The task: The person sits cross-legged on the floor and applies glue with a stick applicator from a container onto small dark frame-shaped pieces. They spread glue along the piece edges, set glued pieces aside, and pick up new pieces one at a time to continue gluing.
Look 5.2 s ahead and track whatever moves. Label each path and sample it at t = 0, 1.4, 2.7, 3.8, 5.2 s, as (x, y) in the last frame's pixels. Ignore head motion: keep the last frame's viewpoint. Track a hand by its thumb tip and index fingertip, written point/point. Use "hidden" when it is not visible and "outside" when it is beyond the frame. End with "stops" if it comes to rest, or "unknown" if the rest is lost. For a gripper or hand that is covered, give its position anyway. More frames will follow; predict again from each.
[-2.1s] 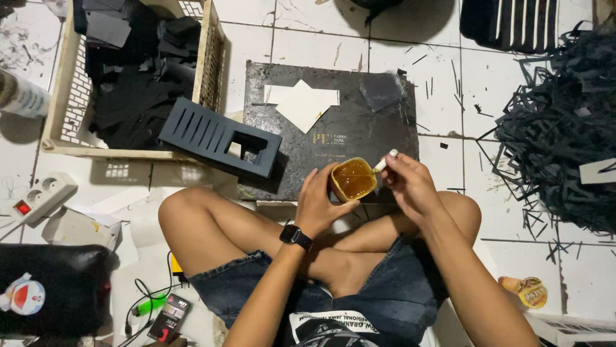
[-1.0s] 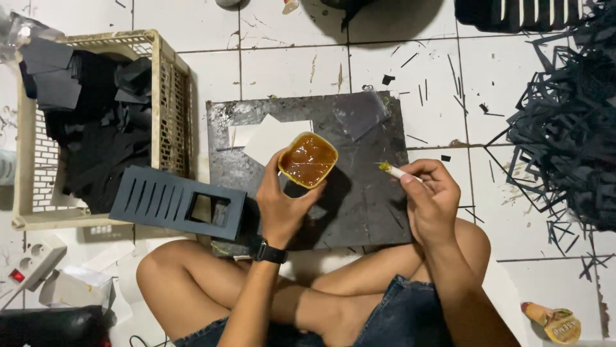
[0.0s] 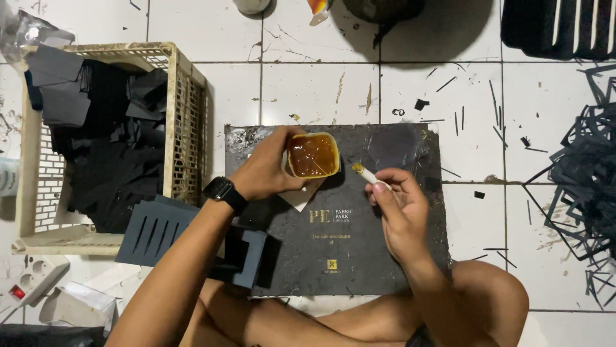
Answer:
white glue applicator stick: (369, 175) (383, 245) (375, 264) (418, 268) (374, 240)
dark slotted piece with window cutout: (178, 237) (211, 221) (177, 251) (326, 258) (333, 250)
left hand: (306, 182)/(302, 133) (229, 269)/(227, 207) (166, 267)/(169, 261) (340, 288)/(344, 266) (360, 259)/(357, 223)
right hand: (376, 186)/(378, 175) (400, 239)/(382, 241) (388, 258)/(374, 257) (437, 267)/(425, 263) (381, 243)/(375, 238)

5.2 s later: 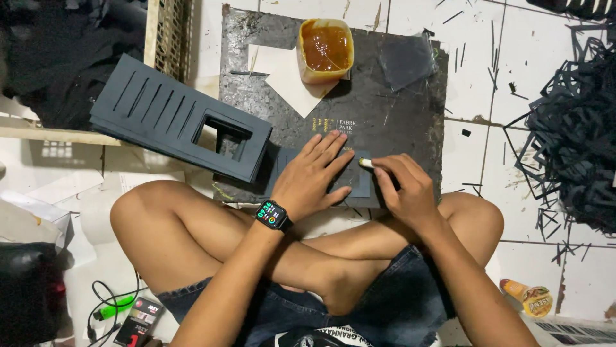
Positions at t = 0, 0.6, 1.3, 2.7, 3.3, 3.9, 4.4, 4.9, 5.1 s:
white glue applicator stick: (371, 164) (374, 197) (376, 181) (448, 205) (343, 55) (354, 55) (513, 83) (383, 184) (383, 177)
dark slotted piece with window cutout: (322, 177) (319, 176) (320, 174) (321, 172) (321, 166) (323, 161) (326, 164) stops
left hand: (350, 186)/(354, 148) (350, 187)/(354, 148) (350, 186)/(353, 147) (352, 173)/(341, 139) (328, 187)/(319, 148) (327, 183)/(320, 145) (323, 180)/(318, 145) stops
right hand: (377, 167)/(372, 161) (382, 197)/(377, 194) (388, 177)/(381, 177) (469, 205)/(453, 196) (355, 62)/(355, 49) (372, 30)/(364, 57) (550, 76)/(523, 69) (392, 194)/(393, 184) (390, 186)/(390, 178)

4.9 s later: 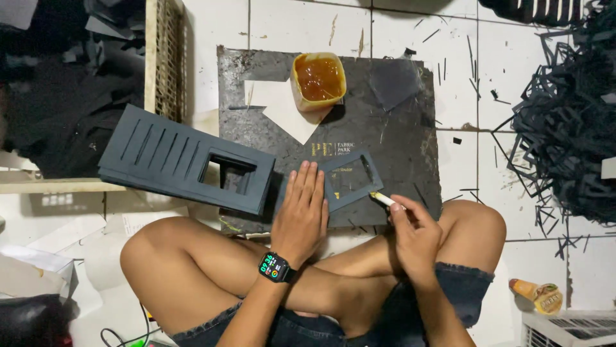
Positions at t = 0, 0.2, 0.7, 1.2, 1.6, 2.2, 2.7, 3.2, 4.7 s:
white glue applicator stick: (384, 199) (384, 192) (367, 198) (344, 206) (341, 192) (338, 192) (335, 187) (349, 164) (327, 85)
right hand: (394, 208)/(394, 197) (392, 200)/(391, 192) (375, 205)/(372, 197) (351, 213)/(348, 206) (348, 196)/(345, 188) (345, 199)/(340, 191) (343, 194)/(338, 187) (356, 172)/(349, 166) (336, 90)/(334, 81)

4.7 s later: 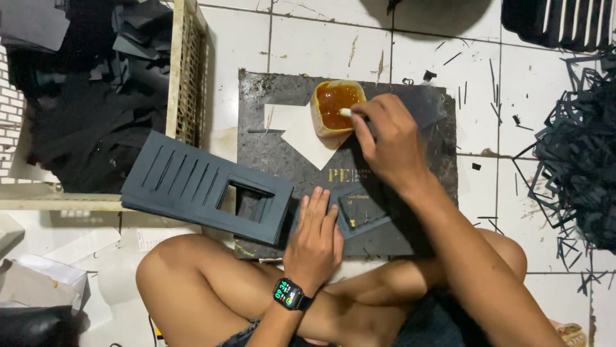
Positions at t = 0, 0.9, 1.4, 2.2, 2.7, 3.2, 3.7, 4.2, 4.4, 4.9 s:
white glue applicator stick: (347, 113) (405, 199) (373, 203) (390, 188) (375, 193) (366, 195) (363, 195) (462, 195) (460, 214) (416, 180)
right hand: (356, 117)/(356, 109) (421, 190)/(405, 194) (377, 210)/(378, 200) (393, 199)/(394, 191) (380, 205)/(379, 198) (372, 204)/(368, 197) (369, 206)/(363, 199) (471, 210)/(479, 198) (475, 223)/(472, 211) (424, 195)/(426, 176)

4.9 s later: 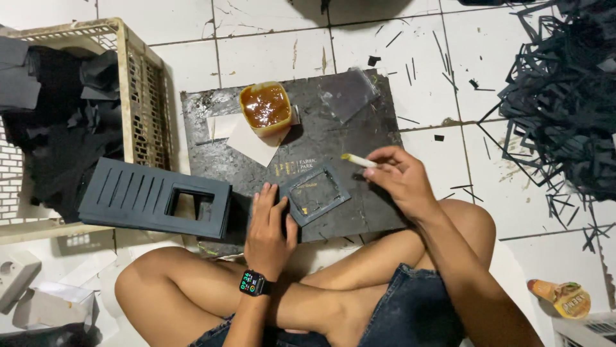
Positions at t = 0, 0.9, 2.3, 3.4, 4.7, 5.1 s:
white glue applicator stick: (359, 161) (270, 158) stops
left hand: (287, 212)/(285, 198) (296, 226)/(293, 202) (301, 219)/(299, 230) (299, 214)/(298, 233) (289, 219)/(285, 209) (299, 216)/(285, 196)
right hand: (369, 174)/(371, 156) (377, 166)/(392, 143) (339, 197)/(342, 207) (333, 195)/(347, 207) (343, 207)/(334, 200) (337, 222)/(329, 207)

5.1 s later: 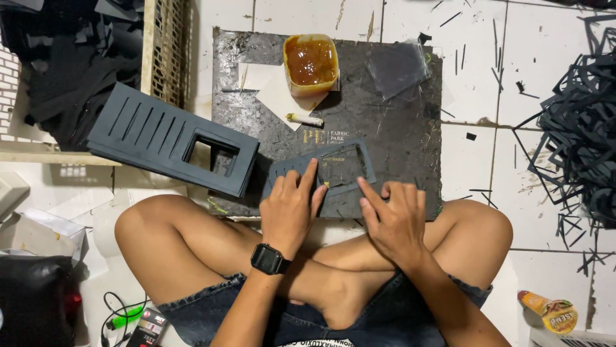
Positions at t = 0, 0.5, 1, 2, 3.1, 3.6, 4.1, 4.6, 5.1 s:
dark slotted piece with window cutout: (321, 173) (317, 173) (314, 173) (315, 174) (318, 176) (321, 172) (323, 173) (326, 191) (372, 231)
small clear plastic sheet: (344, 166) (340, 165) (337, 161) (338, 157) (350, 165) (352, 161) (347, 165) (347, 169) (376, 204)
left hand: (325, 186)/(314, 162) (323, 187)/(311, 160) (305, 165)/(296, 157) (310, 157)/(294, 160) (351, 146)/(337, 142) (353, 139)/(336, 132) (321, 164)/(317, 151) (312, 180)/(308, 175) (341, 238)/(344, 229)
right hand: (363, 199)/(359, 183) (368, 186)/(366, 169) (325, 182)/(314, 164) (324, 172)/(315, 155) (371, 165)/(357, 153) (377, 192)/(362, 176) (393, 230)/(385, 213) (361, 239)/(354, 227) (402, 239)/(398, 221)

